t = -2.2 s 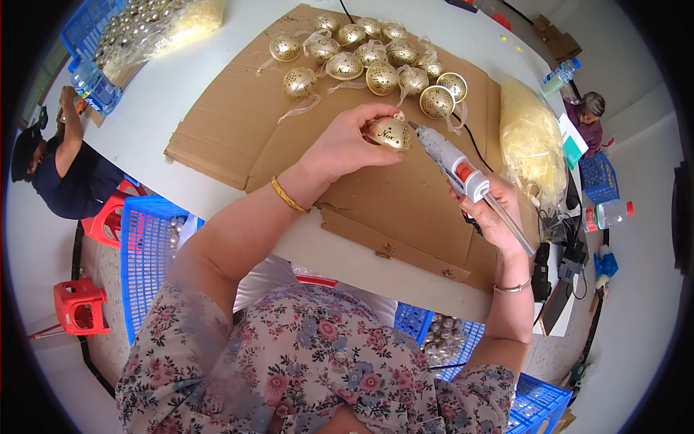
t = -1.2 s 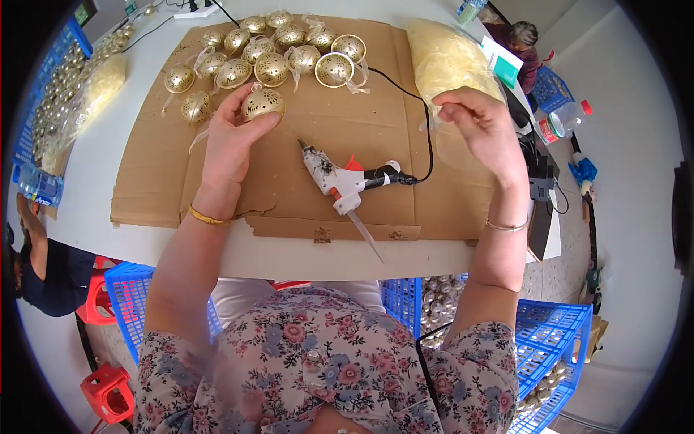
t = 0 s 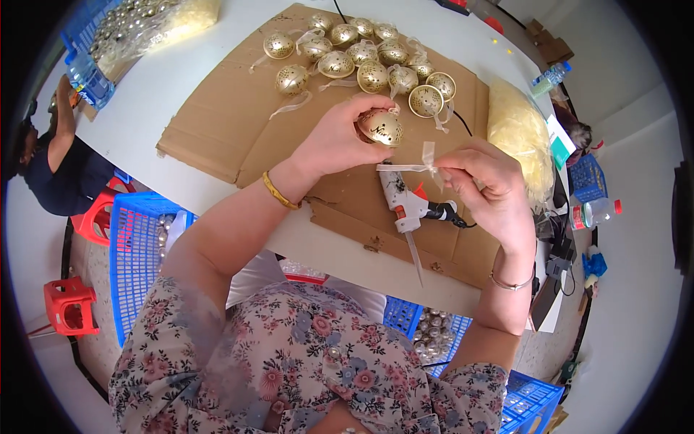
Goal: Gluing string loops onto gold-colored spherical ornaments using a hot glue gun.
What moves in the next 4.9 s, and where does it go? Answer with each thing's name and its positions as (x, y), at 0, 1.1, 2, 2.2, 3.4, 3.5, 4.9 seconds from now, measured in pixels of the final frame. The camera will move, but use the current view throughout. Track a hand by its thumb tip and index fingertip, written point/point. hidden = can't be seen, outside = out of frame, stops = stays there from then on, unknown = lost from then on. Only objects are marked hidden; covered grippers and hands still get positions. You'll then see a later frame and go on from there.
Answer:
gold perforated ball ornament: (381, 128) (388, 142) (387, 146) (386, 145) (389, 134) (389, 134) (389, 141)
sheer cream ribbon bow: (425, 166) (407, 129) (407, 127) (405, 124) (405, 115) (406, 115) (412, 127)
left hand: (393, 151)/(393, 111) (391, 161)/(404, 126) (389, 159)/(404, 127) (388, 160)/(402, 126) (391, 155)/(403, 114) (391, 156)/(403, 114) (391, 152)/(407, 109)
right hand: (458, 169)/(448, 163) (422, 135)/(423, 127) (425, 134)/(426, 123) (423, 135)/(426, 123) (430, 117)/(434, 112) (432, 117)/(435, 112) (413, 139)/(418, 126)

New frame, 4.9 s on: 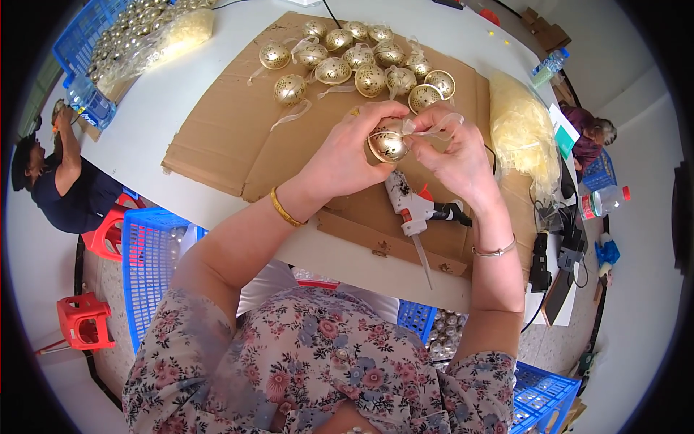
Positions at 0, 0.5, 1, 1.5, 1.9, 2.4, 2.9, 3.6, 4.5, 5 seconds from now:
gold perforated ball ornament: (388, 144) (391, 136) (606, 232) (494, 363) hidden hidden hidden hidden hidden hidden
gold perforated ball ornament: (425, 98) (425, 98) (425, 98) (425, 98) (425, 98) (425, 98) (425, 101) (433, 97) (373, 117) (378, 131)
sheer cream ribbon bow: (410, 129) (405, 121) (625, 234) (497, 377) hidden hidden hidden hidden hidden hidden
left hand: (392, 155)/(403, 111) (401, 166)/(392, 87) (376, 127)/(376, 126) (356, 105)/(362, 114) (380, 132)/(381, 132) (382, 120)/(385, 120) (371, 126)/(375, 102) (373, 116)/(371, 96) (379, 131)/(375, 92) (381, 141)/(382, 90)
right hand: (412, 141)/(416, 127) (394, 150)/(403, 112) (613, 256)/(614, 229) (503, 363)/(499, 361) (538, 364)/(542, 363) (584, 200)/(593, 177) (426, 115)/(440, 88) (435, 119)/(438, 71) (408, 117)/(411, 104) (430, 104)/(431, 101)

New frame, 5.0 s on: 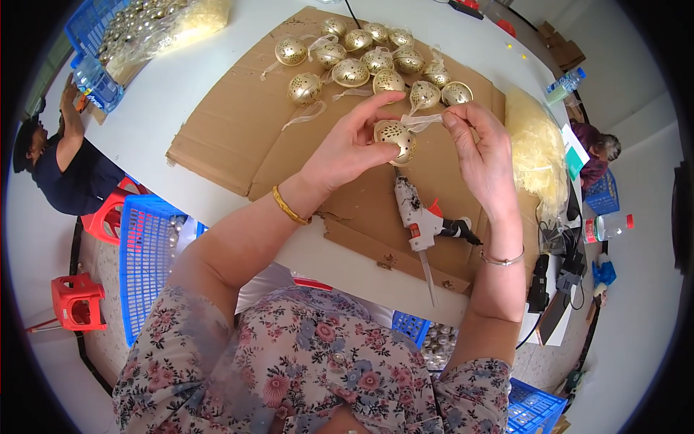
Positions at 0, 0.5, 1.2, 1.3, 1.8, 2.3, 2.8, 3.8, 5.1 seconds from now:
white hot glue gun: (419, 219) (419, 219) (419, 219) (419, 219) (419, 219) (419, 219) (419, 219) (419, 219) (437, 215)
gold perforated ball ornament: (395, 141) (397, 159) (395, 163) (394, 164) (397, 164) (395, 165) (400, 166) (408, 175) (384, 130)
left hand: (397, 152)/(402, 99) (399, 154)/(417, 136) (401, 162)/(412, 144) (401, 164)/(412, 144) (405, 176)/(415, 147) (401, 163)/(414, 143) (406, 182)/(413, 145) (403, 202)/(427, 155) (380, 141)/(390, 107)
right hand: (451, 119)/(452, 116) (460, 116)/(454, 111) (448, 131)/(447, 119) (450, 134)/(449, 124) (458, 117)/(451, 113) (458, 125)/(453, 111) (460, 122)/(459, 122) (434, 125)/(430, 129) (456, 246)/(448, 205)

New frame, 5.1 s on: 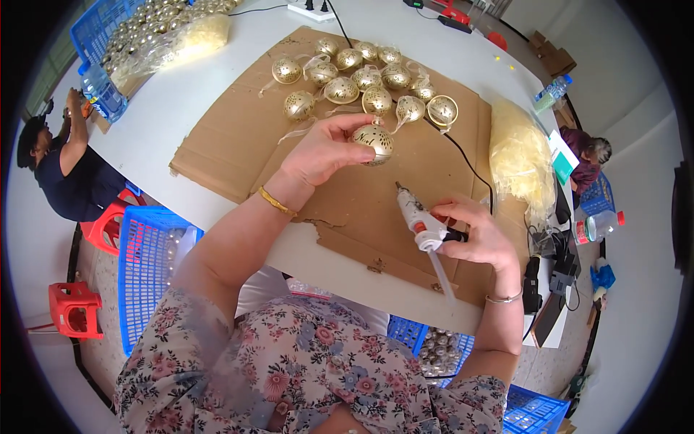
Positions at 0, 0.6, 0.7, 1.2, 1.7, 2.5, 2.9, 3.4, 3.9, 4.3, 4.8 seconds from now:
white hot glue gun: (424, 221) (469, 193) (466, 195) (456, 193) stops
gold perforated ball ornament: (372, 143) (386, 173) stops
left hand: (368, 153)/(378, 122) (380, 188)/(399, 152) (381, 190)/(400, 152) (382, 191)/(397, 155) stops
right hand: (444, 251)/(435, 213) (484, 231)/(454, 197) (481, 232)/(453, 196) (470, 232)/(448, 197) (470, 231)/(453, 194) (466, 231)/(451, 192) (467, 231)/(452, 193) stops

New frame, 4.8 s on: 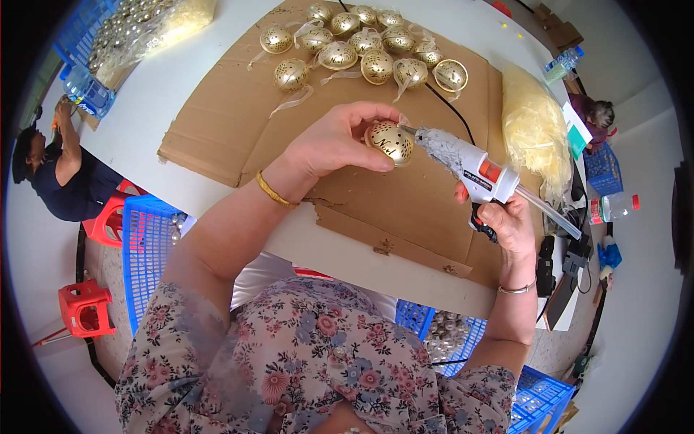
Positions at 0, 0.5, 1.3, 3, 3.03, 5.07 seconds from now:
white hot glue gun: (472, 166) (473, 166) (438, 207) (432, 215) stops
gold perforated ball ornament: (388, 142) (389, 141) (370, 108) (379, 121) (379, 120) (389, 135)
sheer cream ribbon bow: hidden hidden hidden (537, 188) (536, 188) (406, 121)
left hand: (389, 167)/(401, 121) (389, 165)/(401, 120) (366, 122)/(375, 84) (377, 135)/(387, 97) (377, 135)/(387, 97) (393, 160)/(404, 115)
right hand: (481, 212)/(465, 171) (483, 211)/(469, 171) (464, 234)/(456, 194) (543, 195)/(544, 184) (539, 195)/(541, 184) (415, 129)/(417, 114)

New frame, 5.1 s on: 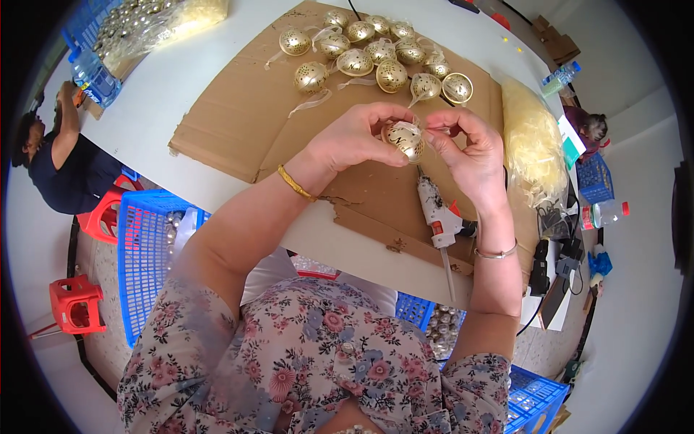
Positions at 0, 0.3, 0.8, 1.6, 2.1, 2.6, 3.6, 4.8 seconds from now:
gold perforated ball ornament: (402, 140) (403, 139) (403, 140) (401, 140) (400, 124) (396, 114) (391, 113) (582, 173)
sheer cream ribbon bow: (421, 128) (420, 127) (419, 128) (416, 126) (417, 113) (416, 108) (408, 106) (588, 193)
left hand: (407, 163)/(416, 122) (407, 164)/(415, 123) (408, 165)/(417, 123) (406, 163)/(416, 124) (407, 150)/(412, 111) (398, 132)/(411, 100) (398, 129)/(401, 98) (382, 110)/(380, 104)
right hand: (428, 135)/(431, 121) (427, 134)/(430, 121) (426, 132)/(431, 119) (430, 130)/(435, 117) (442, 134)/(434, 118) (436, 138)/(425, 115) (427, 141)/(419, 111) (575, 189)/(603, 164)

